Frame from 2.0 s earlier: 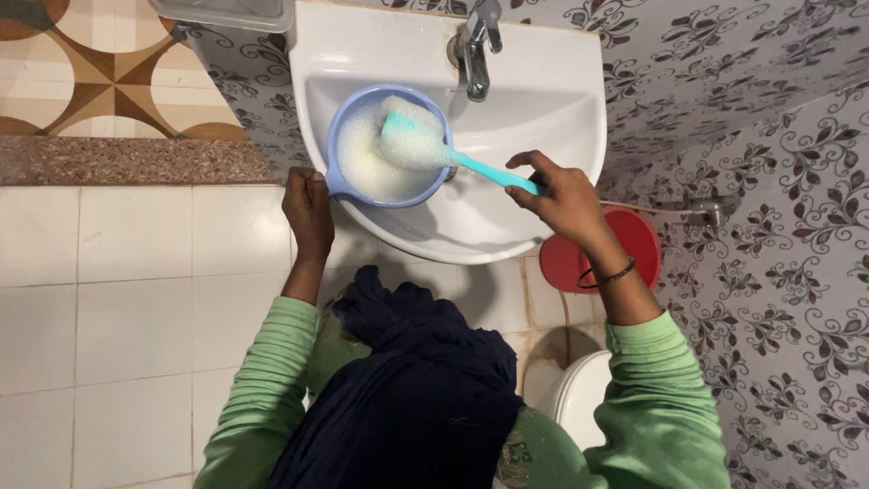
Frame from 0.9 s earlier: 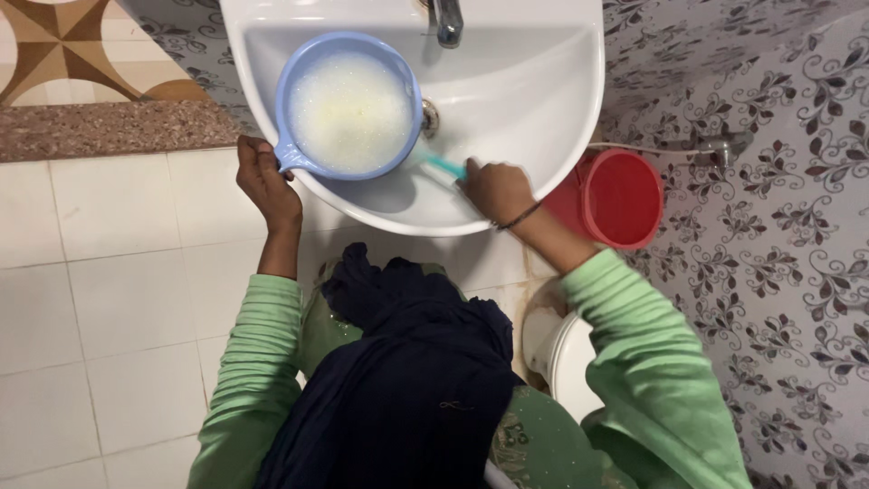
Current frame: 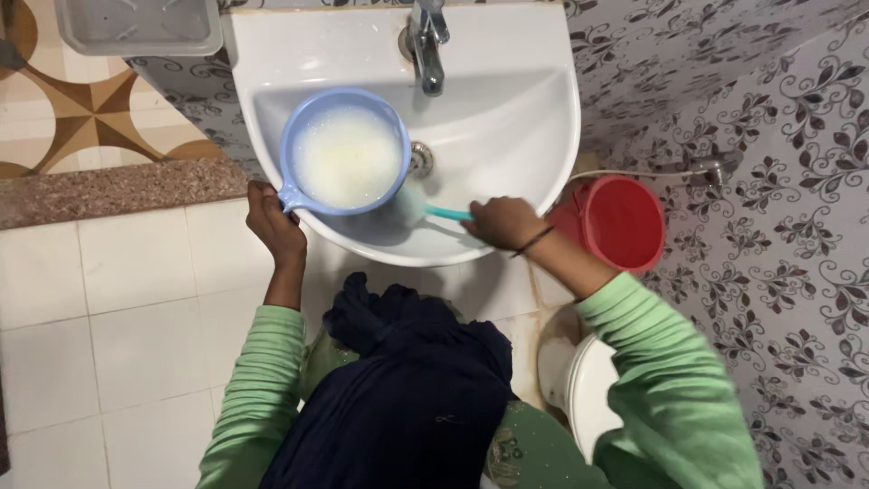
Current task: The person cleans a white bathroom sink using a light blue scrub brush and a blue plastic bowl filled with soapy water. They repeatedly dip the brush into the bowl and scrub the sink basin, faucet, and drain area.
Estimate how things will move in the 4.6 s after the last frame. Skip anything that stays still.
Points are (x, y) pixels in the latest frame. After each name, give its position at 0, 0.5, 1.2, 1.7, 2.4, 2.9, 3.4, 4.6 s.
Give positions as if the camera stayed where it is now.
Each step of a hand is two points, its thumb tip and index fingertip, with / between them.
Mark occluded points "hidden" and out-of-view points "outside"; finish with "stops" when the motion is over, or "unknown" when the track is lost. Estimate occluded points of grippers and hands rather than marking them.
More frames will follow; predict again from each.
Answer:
turquoise scrub brush: (434, 211) (458, 199) (477, 170) (464, 204) (482, 185) (482, 157) (472, 165) (461, 155)
left hand: (266, 191)/(278, 196) (269, 186)/(282, 197) (317, 196)/(291, 205) (283, 182)/(259, 187) (275, 177)/(253, 183) (286, 183)/(261, 191) stops
right hand: (469, 221)/(487, 217) (497, 197)/(510, 201) (508, 182)/(524, 182) (495, 216)/(512, 212) (507, 200)/(527, 198) (504, 182)/(502, 174) (497, 185)/(489, 179) (488, 178)/(483, 170)

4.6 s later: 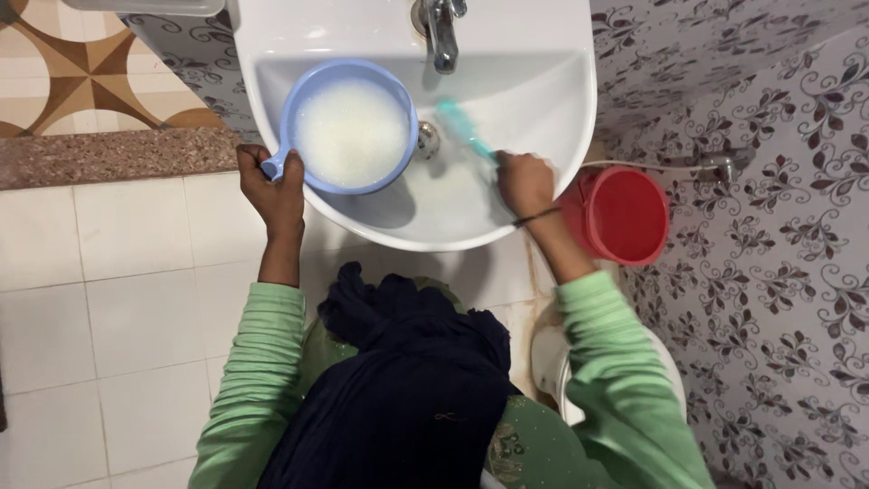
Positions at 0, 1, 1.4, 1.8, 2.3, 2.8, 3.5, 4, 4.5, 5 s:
turquoise scrub brush: (474, 140) (460, 192) (483, 191) (535, 158) (539, 130) (514, 114) (489, 119) (478, 137) (430, 161) (453, 186)
right hand: (500, 165)/(496, 156) (510, 194)/(505, 183) (532, 193)/(524, 185) (560, 161)/(557, 158) (567, 154)/(567, 151) (525, 132)/(526, 135) (540, 122)/(532, 116) (518, 151)/(507, 139) (460, 175)/(452, 165) (504, 194)/(495, 186)

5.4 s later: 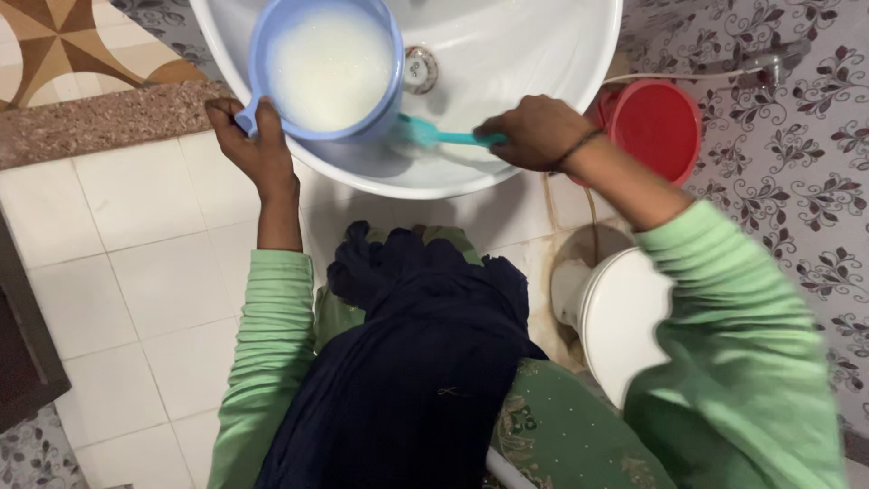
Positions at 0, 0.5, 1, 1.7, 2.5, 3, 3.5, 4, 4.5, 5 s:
turquoise scrub brush: (448, 137) (412, 96) (443, 52) (542, 13) (593, 2) outside outside outside outside outside
left hand: (267, 105)/(243, 115) (268, 108)/(244, 122) (271, 109)/(250, 123) (276, 110)/(257, 126) stops
right hand: (496, 147)/(480, 134) (445, 124)/(427, 105) (485, 68)/(460, 53) (594, 17)/(593, 15) (643, 59)/(651, 21) outside outside outside outside/(529, 4) (598, 2)/(611, 7)

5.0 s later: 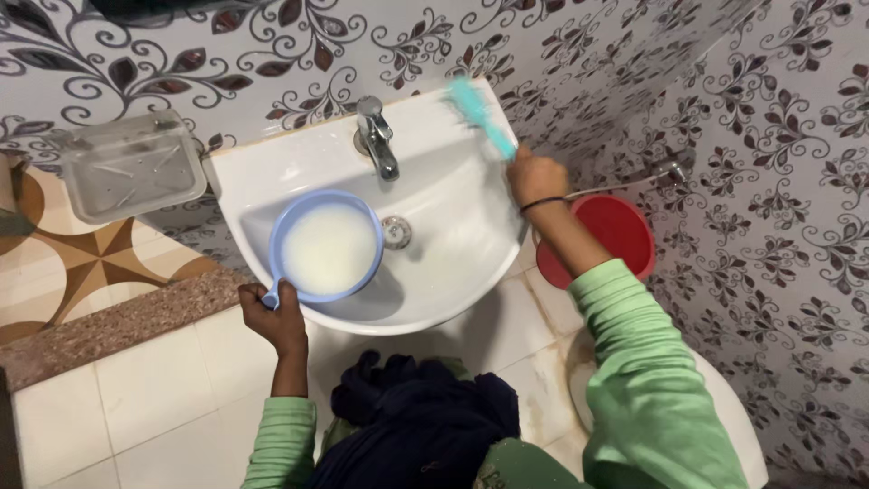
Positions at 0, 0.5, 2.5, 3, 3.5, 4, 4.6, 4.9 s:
blue plastic bowl with handle: (326, 246) (329, 244) (368, 239) (349, 255) (341, 258) (336, 260) stops
turquoise scrub brush: (487, 125) (473, 147) (471, 150) (441, 144) (466, 156) (497, 156) (517, 164) (528, 169)
left hand: (285, 283)/(266, 297) (286, 274)/(273, 298) (341, 307)/(286, 283) (308, 303)/(290, 279) (303, 306)/(282, 287) (292, 308)/(273, 288) stops
right hand: (512, 161)/(523, 161) (487, 188)/(506, 182) (472, 154)/(491, 141) (473, 188)/(490, 180) (494, 193)/(510, 179) (518, 196)/(539, 188) (526, 209)/(547, 208) (533, 212)/(553, 210)

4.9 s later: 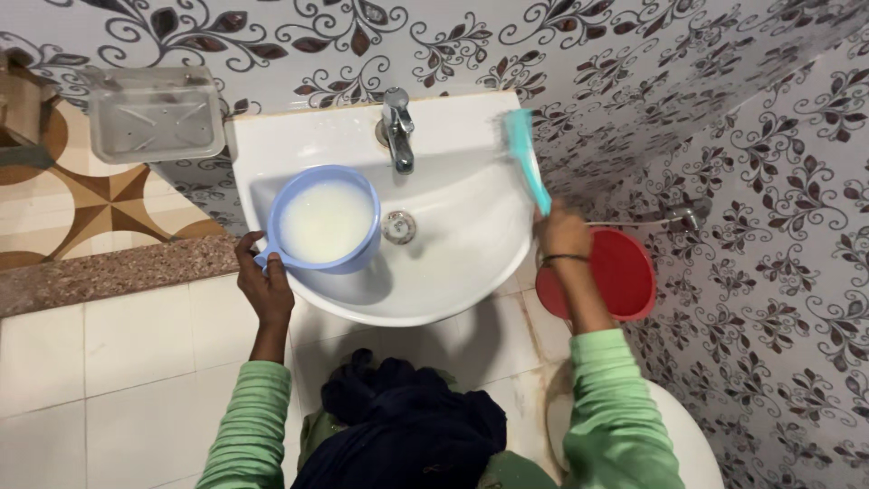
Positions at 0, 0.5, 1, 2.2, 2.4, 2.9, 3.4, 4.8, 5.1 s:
turquoise scrub brush: (528, 164) (526, 147) (500, 147) (527, 133) (434, 142) (451, 172) (519, 173) (358, 219) (381, 162)
left hand: (272, 255)/(258, 234) (273, 257)/(259, 233) (274, 255)/(262, 231) (273, 254)/(262, 229) (275, 253)/(263, 229) (276, 258)/(262, 233) (275, 258)/(261, 232) (286, 245)/(266, 224) (291, 248)/(272, 228)
right hand: (526, 207)/(546, 209) (522, 189)/(542, 197) (500, 192)/(523, 194) (523, 170)/(539, 173) (459, 186)/(480, 185) (469, 223)/(488, 218) (512, 214)/(532, 217) (401, 232)/(428, 213) (429, 196)/(456, 185)

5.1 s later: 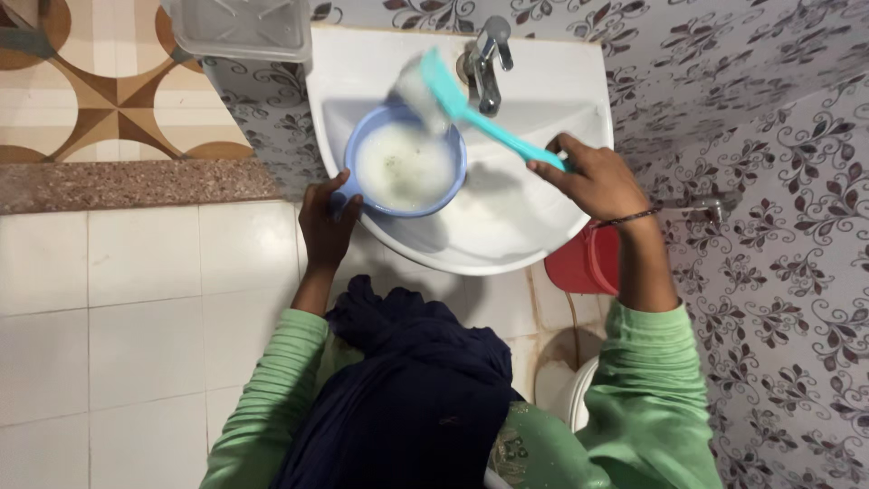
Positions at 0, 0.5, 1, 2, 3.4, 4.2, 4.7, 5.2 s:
blue plastic bowl with handle: (405, 160) (401, 172) (397, 168) (398, 168) (398, 162) (400, 162) (398, 159) (381, 161)
turquoise scrub brush: (483, 124) (371, 80) (403, 82) (428, 104) (472, 76) (326, 99) (398, 66) (458, 38)
left hand: (360, 198)/(346, 174) (361, 207)/(347, 183) (359, 206)/(344, 180) (353, 206)/(338, 180) (352, 203)/(338, 178) (351, 201)/(339, 175) (353, 198)/(338, 173) (336, 199)/(325, 174)
right hand: (532, 166)/(553, 159) (407, 111)/(421, 109) (446, 117)/(447, 118) (453, 151)/(469, 153) (480, 106)/(487, 110) (384, 138)/(388, 137) unknown

